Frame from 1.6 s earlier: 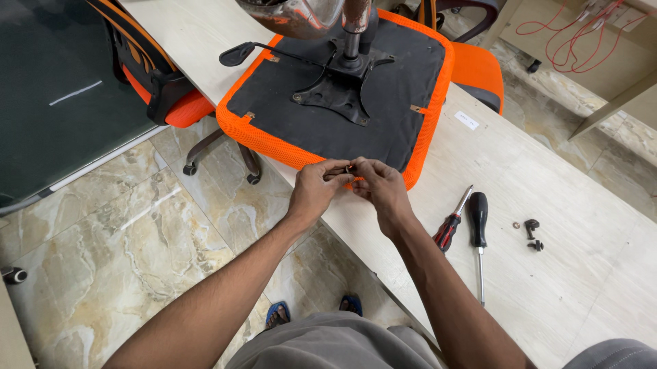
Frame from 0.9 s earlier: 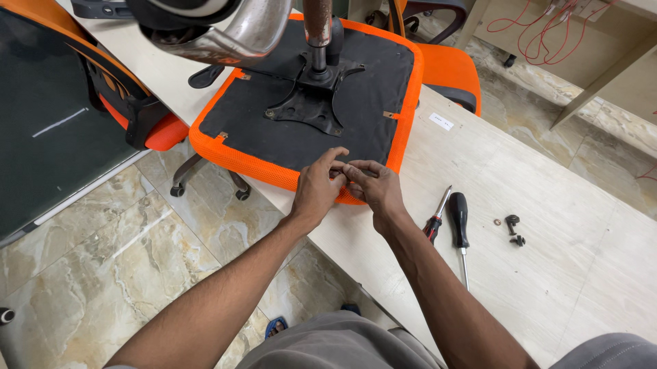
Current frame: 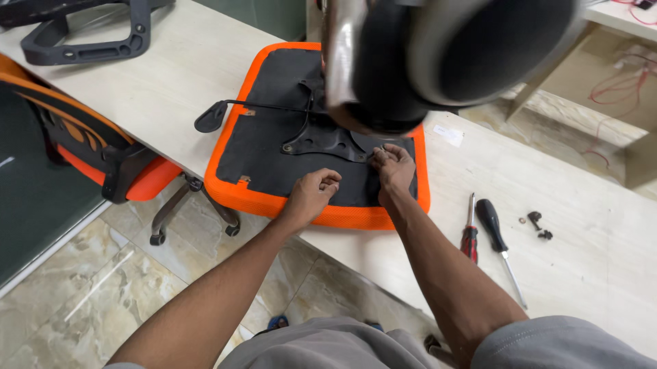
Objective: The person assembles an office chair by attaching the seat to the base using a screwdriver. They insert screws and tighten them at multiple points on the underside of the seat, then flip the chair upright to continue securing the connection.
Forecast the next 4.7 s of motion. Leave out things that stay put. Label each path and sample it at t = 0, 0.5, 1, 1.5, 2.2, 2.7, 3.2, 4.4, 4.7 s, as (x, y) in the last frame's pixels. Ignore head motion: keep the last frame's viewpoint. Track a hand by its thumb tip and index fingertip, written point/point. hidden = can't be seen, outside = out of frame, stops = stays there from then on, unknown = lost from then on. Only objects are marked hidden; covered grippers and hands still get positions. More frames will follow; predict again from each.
left hand: (337, 185)/(339, 180) (317, 187)/(322, 181) (321, 176)/(327, 176) (325, 170)/(333, 170) (323, 158)/(331, 152) stops
right hand: (376, 149)/(382, 146) (374, 150)/(379, 145) (371, 154)/(382, 146) (375, 156)/(383, 162) (368, 156)/(377, 170) (369, 157)/(376, 169) (374, 151)/(376, 150) (359, 146)/(381, 149) (368, 150)/(380, 159)

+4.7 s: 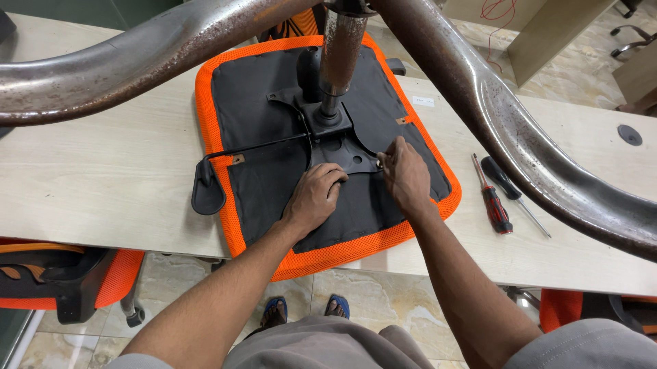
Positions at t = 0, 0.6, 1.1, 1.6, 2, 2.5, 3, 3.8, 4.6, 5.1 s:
right hand: (379, 156)/(393, 159) (377, 154)/(385, 150) (380, 151)/(383, 152) (376, 155)/(384, 159) (381, 151)/(382, 151) (379, 156)/(389, 159) (377, 156)/(392, 160) (377, 156)/(386, 159) stops

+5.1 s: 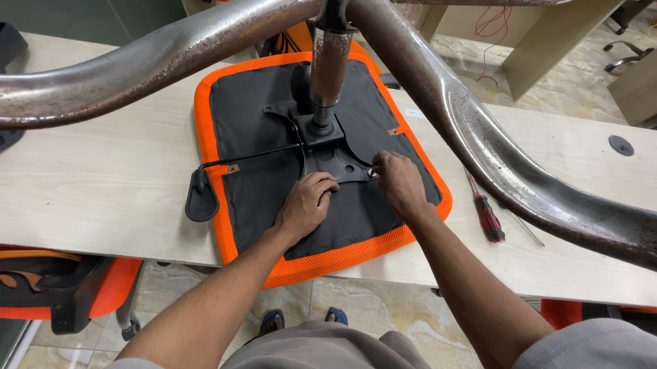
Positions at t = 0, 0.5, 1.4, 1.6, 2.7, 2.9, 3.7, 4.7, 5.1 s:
left hand: (328, 192)/(335, 189) (329, 193)/(336, 190) (328, 193)/(336, 189) (329, 194)/(336, 189) (326, 194)/(335, 189) (328, 194)/(335, 189) (341, 198)/(344, 176) stops
right hand: (379, 166)/(377, 164) (369, 163)/(376, 167) (368, 169)/(380, 172) (369, 169)/(378, 171) (369, 168)/(379, 167) (375, 167)/(373, 164) (367, 166)/(374, 167) (359, 172)/(372, 158) (366, 167)/(374, 166)

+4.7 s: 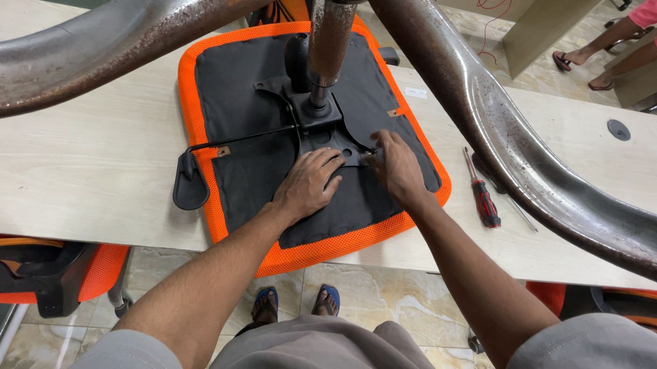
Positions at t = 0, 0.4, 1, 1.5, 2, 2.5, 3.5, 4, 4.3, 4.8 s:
metal star-shaped chair base: (337, 3) (337, 3) (337, 3) (337, 3) (337, 3) (337, 3) (336, 3) outside outside outside
right hand: (359, 153)/(372, 138) (366, 148)/(374, 146) (358, 148)/(376, 139) (367, 157)/(382, 162) (353, 152)/(369, 133) (364, 155)/(376, 155) (429, 64)/(431, 50) (467, 47)/(464, 34) (490, 36)/(476, 27) (464, 37)/(453, 24)

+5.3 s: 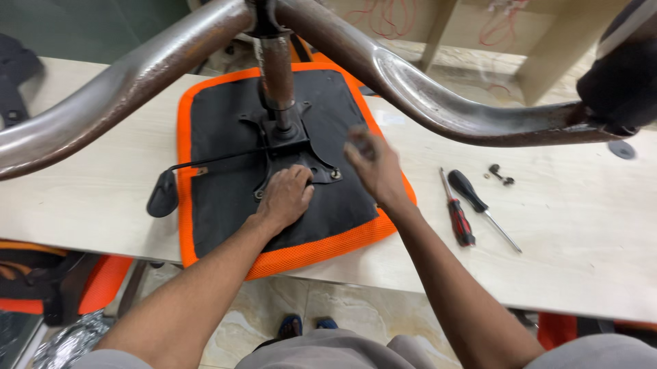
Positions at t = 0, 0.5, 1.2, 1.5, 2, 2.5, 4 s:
left hand: (312, 189)/(310, 179) (320, 186)/(320, 171) stops
right hand: (342, 148)/(350, 131) (327, 171)/(334, 164) (332, 168)/(334, 165) (326, 169)/(334, 162) (327, 171)/(343, 167) (331, 170)/(335, 168) (332, 171)/(340, 162)

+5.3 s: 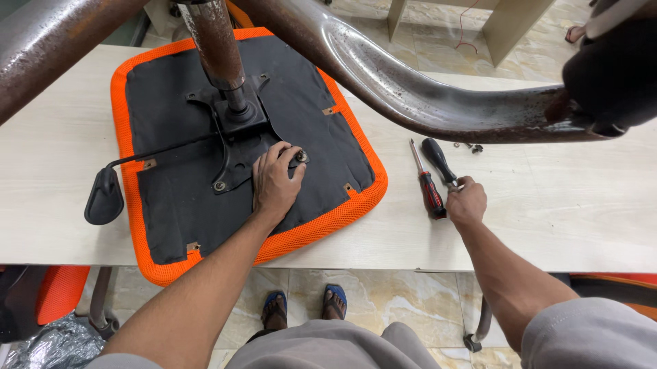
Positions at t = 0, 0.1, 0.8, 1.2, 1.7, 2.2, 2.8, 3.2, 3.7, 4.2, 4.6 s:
black-handled screwdriver: (450, 177) (452, 173) (335, 108) (323, 102) (312, 107) (291, 106) (291, 100) (288, 104) (292, 105) (299, 105) (304, 101)
left hand: (304, 168)/(298, 151) (304, 168)/(299, 151) (304, 177)/(302, 150) (304, 176)/(301, 148) (308, 160)/(304, 142) (307, 147)/(308, 144) (309, 149)/(310, 146) (309, 153)/(310, 151) stops
right hand: (452, 189)/(457, 185) (458, 186)/(459, 180) (333, 112)/(326, 111) (321, 113)/(316, 109) (309, 122)/(311, 113) (298, 98)/(293, 89) (279, 104)/(296, 93) (283, 108)/(282, 85) (282, 108)/(287, 91) (285, 113)/(303, 92) (289, 107)/(300, 90)

